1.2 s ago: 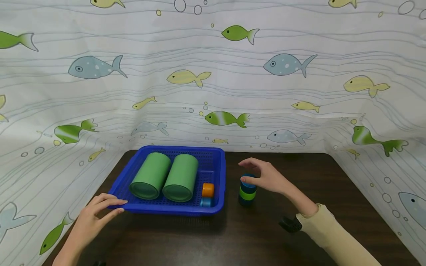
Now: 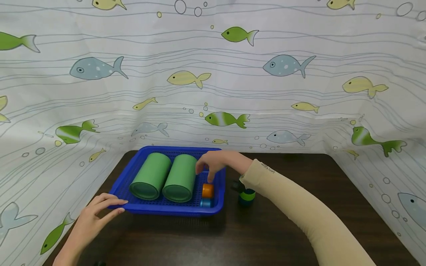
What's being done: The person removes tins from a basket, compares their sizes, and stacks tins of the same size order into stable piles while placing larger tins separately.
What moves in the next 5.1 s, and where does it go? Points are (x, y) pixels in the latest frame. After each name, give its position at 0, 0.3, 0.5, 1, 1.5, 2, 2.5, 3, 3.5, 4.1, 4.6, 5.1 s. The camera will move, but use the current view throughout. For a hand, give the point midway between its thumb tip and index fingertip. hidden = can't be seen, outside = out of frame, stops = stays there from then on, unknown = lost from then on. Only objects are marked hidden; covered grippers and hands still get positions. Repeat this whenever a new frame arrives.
small orange tin: (208, 191) (208, 191) (208, 191) (208, 191) (208, 191) (207, 190) (206, 189) (203, 181) (207, 173) (214, 169) (226, 168) (237, 168)
right hand: (198, 180) (200, 185) (198, 186) (196, 189) (198, 192) (200, 195) (198, 192) (196, 182) (200, 175) (209, 171) (220, 170) (231, 169)

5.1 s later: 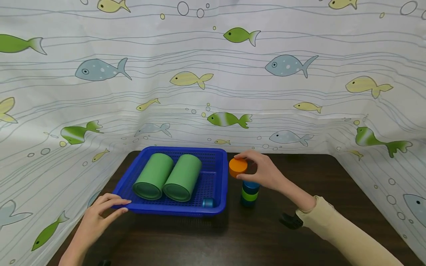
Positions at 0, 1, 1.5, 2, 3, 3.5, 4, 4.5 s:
small orange tin: (238, 168) (253, 174) stops
right hand: (233, 169) (248, 176) (248, 177) (248, 178) (247, 177) (235, 170) (207, 178) (197, 186)

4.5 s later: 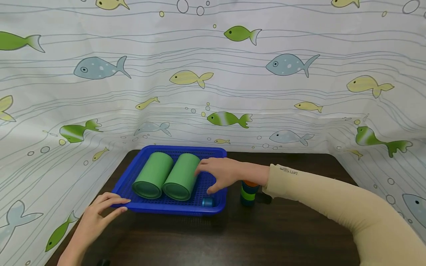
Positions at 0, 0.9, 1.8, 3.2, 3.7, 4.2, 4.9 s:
small blue tin: (208, 202) (208, 202) (206, 202) (203, 182) (214, 164) (229, 157) (246, 155)
right hand: (197, 186) (196, 202) (201, 210) (198, 186) (209, 167) (222, 159) (239, 156)

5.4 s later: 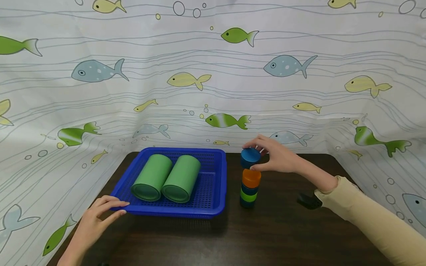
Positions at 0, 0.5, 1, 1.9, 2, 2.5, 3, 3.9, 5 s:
small blue tin: (250, 158) (252, 166) (252, 168) stops
right hand: (244, 159) (247, 167) (247, 169) stops

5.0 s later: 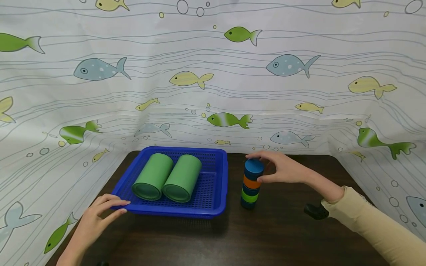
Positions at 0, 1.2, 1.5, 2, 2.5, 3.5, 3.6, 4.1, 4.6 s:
right hand: (249, 170) (198, 158) (184, 165) (170, 179) (168, 189) (172, 194) stops

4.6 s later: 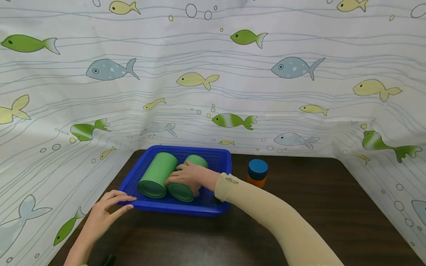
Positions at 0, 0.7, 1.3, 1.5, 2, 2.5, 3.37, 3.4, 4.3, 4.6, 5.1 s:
large green tin: (187, 179) (185, 174) (185, 164) (185, 156) (204, 127) (252, 110) (289, 140) (290, 142) (294, 177) (292, 183) (291, 189)
right hand: (175, 192) (170, 173) (175, 153) (179, 144) (202, 111) (254, 95) (294, 127) (295, 129) (298, 167) (296, 174) (295, 179)

